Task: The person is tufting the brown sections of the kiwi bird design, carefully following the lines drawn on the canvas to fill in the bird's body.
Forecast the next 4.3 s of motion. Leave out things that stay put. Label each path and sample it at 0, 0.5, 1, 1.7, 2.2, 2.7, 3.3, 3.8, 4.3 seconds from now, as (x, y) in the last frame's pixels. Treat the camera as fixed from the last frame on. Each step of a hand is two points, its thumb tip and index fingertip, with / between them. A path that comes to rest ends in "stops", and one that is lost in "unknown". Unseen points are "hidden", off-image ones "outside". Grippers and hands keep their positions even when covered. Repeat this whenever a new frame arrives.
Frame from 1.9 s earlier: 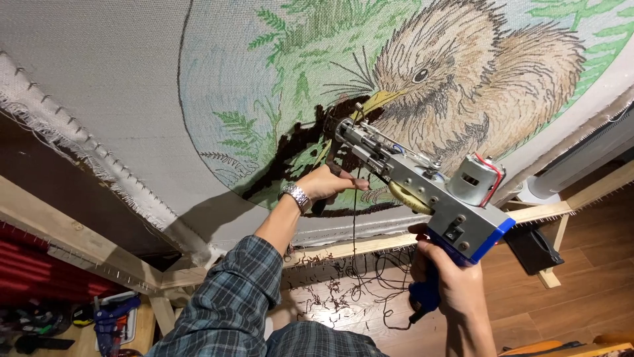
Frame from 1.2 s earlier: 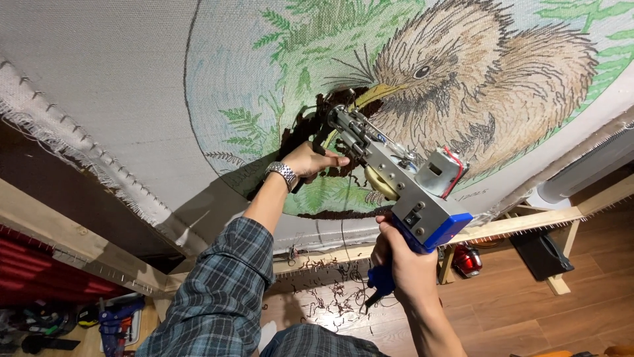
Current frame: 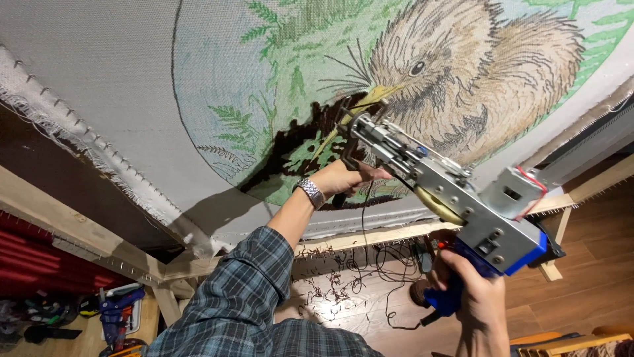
silver and blue tufting gun: (466, 206) (453, 210) (429, 200) (408, 191) (405, 177) (401, 171) (403, 170) (397, 170) (403, 170)
dark brown yarn strand: (364, 213) (357, 224) (350, 218) (348, 207) (345, 193) (346, 189) (349, 189) (354, 189) hidden
left hand: (381, 172)/(390, 175) (374, 188)/(372, 191) (365, 182)/(359, 186) (354, 170)/(345, 168) (337, 150)/(311, 148) (327, 137)/(310, 152) (323, 141)/(307, 150) (314, 139)/(302, 147) (315, 134)/(300, 141)
right hand: (442, 251)/(456, 258) (430, 257)/(436, 262) (413, 247)/(414, 241) (406, 244)/(421, 224) (387, 214)/(380, 205) (392, 218)/(398, 208) (399, 220)/(401, 215) (393, 223)/(402, 220) (389, 218)/(386, 217)

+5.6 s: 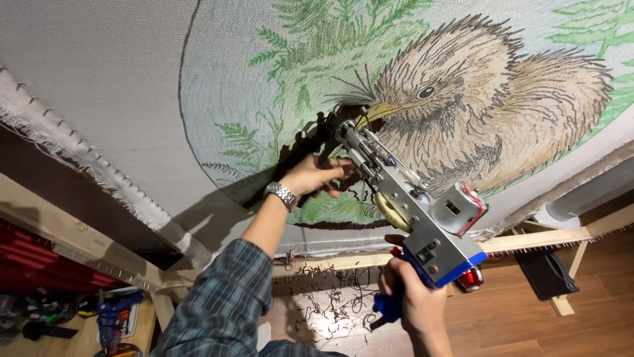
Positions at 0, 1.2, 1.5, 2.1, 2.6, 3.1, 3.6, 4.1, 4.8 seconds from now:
silver and blue tufting gun: (416, 213) (483, 261) (481, 258) (469, 246) (446, 224) (418, 201) (423, 199) (456, 228) (469, 251)
dark brown yarn strand: (361, 220) (373, 260) (369, 259) (365, 251) (356, 239) (359, 220) (368, 217) (374, 237) (373, 253)
left hand: (347, 172)/(352, 165) (383, 219)/(392, 216) (384, 220)/(389, 219) (382, 213)/(382, 211) (375, 193)/(373, 194) (362, 163)/(364, 169) (362, 161)/(368, 164) (378, 190)/(383, 195) (385, 216)/(385, 218)
right hand: (391, 259)/(400, 267) (458, 318)/(465, 317) (457, 313)/(457, 304) (443, 304)/(438, 283) (426, 282)/(425, 266) (401, 253)/(401, 252) (404, 250)/(402, 244) (430, 288)/(428, 287) (442, 310)/(450, 321)

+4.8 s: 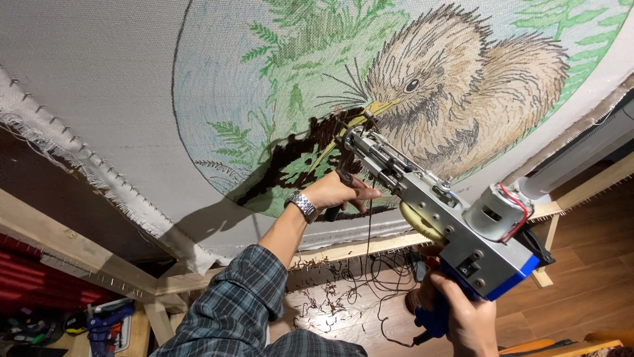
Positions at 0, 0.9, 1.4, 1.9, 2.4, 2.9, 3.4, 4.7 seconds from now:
silver and blue tufting gun: (456, 218) (411, 177) (413, 175) (416, 177) (429, 184) (480, 235) (492, 240) (467, 218)
dark brown yarn strand: (369, 230) (358, 201) (374, 199) (377, 206) (365, 208) (379, 232) (384, 236) (371, 230)
left hand: (378, 194)/(377, 198) (358, 150)/(362, 157) (358, 148)/(362, 151) (358, 147)/(353, 142) (367, 157)/(371, 156) (392, 196)/(394, 195) (398, 201)/(398, 200) (386, 198)/(384, 198)
right hand: (436, 274)/(444, 283) (397, 227)/(400, 221) (400, 222)/(396, 219) (398, 223)/(396, 228) (408, 233)/(401, 212) (458, 286)/(447, 263) (473, 291)/(458, 280) (450, 270)/(439, 255)

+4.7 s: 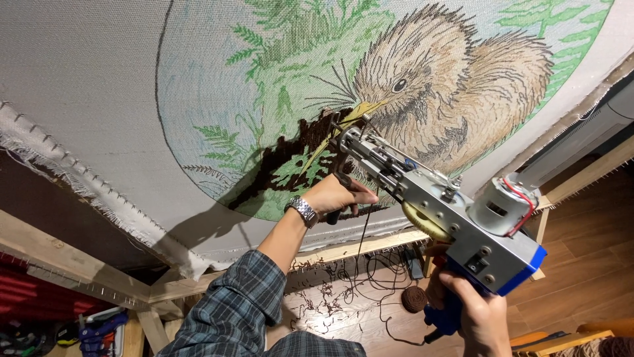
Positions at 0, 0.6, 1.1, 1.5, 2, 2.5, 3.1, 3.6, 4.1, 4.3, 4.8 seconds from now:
silver and blue tufting gun: (458, 218) (440, 197) (397, 176) (408, 170) (409, 170) (411, 173) (414, 168) (423, 176) (470, 222) stops
dark brown yarn strand: (364, 233) (357, 225) (354, 204) (347, 197) (355, 194) (351, 197) (358, 192) (353, 197) (368, 228) (368, 230) (372, 231)
left hand: (377, 200)/(375, 200) (369, 186)/(367, 187) (352, 156)/(351, 153) (353, 152)/(356, 151) (352, 149)/(354, 150) (351, 151)/(353, 150) (352, 144)/(362, 144) (361, 151)/(353, 154) (388, 187)/(380, 193) (389, 191)/(384, 196) (340, 145)/(335, 139)
right hand: (442, 272)/(431, 257) (427, 251)/(435, 259) (397, 225)/(403, 212) (404, 219)/(404, 212) (404, 220)/(400, 217) (409, 224)/(408, 212) (410, 219)/(408, 205) (406, 225)/(407, 224) (451, 274)/(459, 269) (457, 278)/(461, 274) (453, 277)/(467, 258)

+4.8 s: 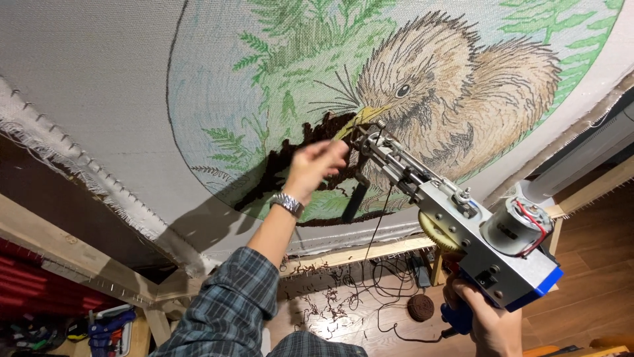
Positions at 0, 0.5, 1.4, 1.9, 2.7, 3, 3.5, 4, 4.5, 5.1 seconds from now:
silver and blue tufting gun: (474, 232) (474, 237) (454, 222) (447, 209) (432, 193) (390, 183) (410, 176) (413, 174) (442, 195) (472, 217)
dark brown yarn strand: (374, 234) (381, 238) (367, 231) (360, 224) (360, 216) (354, 208) (354, 205) (360, 201) (365, 206) (388, 229)
left hand: (343, 148)/(339, 143) (328, 134)/(330, 135) (375, 187)/(374, 182) (373, 179)/(369, 174) (368, 167)/(366, 170) (349, 161)/(350, 164) (358, 153)/(349, 153) (360, 151)/(357, 147) (371, 167)/(369, 174) (389, 187)/(391, 190)
right hand: (455, 282)/(470, 264) (455, 286)/(464, 274) (438, 278)/(446, 275) (431, 265)/(436, 259) (420, 246)/(423, 235) (408, 234)/(419, 222) (401, 224)/(391, 215) (404, 221)/(397, 211) (431, 251)/(436, 239) (456, 276)/(451, 248)

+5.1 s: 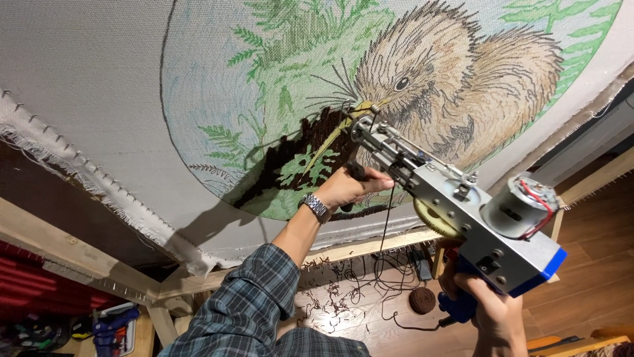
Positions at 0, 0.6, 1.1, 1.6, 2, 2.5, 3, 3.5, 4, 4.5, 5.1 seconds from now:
silver and blue tufting gun: (471, 213) (466, 213) (460, 209) (447, 193) (417, 173) (416, 168) (418, 165) (436, 179) (474, 214) (490, 218) (467, 205)
dark brown yarn strand: (386, 226) (367, 229) (360, 231) (362, 225) (357, 208) (348, 201) (372, 195) (359, 205) (361, 224) (366, 225) (360, 228)
left hand: (387, 184)/(389, 186) (385, 189)/(386, 189) (377, 197)/(373, 198) (374, 184)/(361, 192) (371, 163)/(369, 161) (360, 158)/(354, 150) (362, 154)/(356, 144) (370, 159)/(370, 158) (389, 175)/(386, 167) (378, 189)/(391, 174) (380, 188)/(381, 189)
right hand: (455, 273)/(450, 245) (451, 274)/(446, 252) (445, 271)/(444, 257) (434, 257)/(419, 229) (413, 230)/(418, 213) (404, 223)/(394, 210) (408, 219)/(403, 209) (426, 236)/(418, 206) (461, 273)/(456, 243) (471, 279)/(474, 259) (457, 270)/(443, 241)

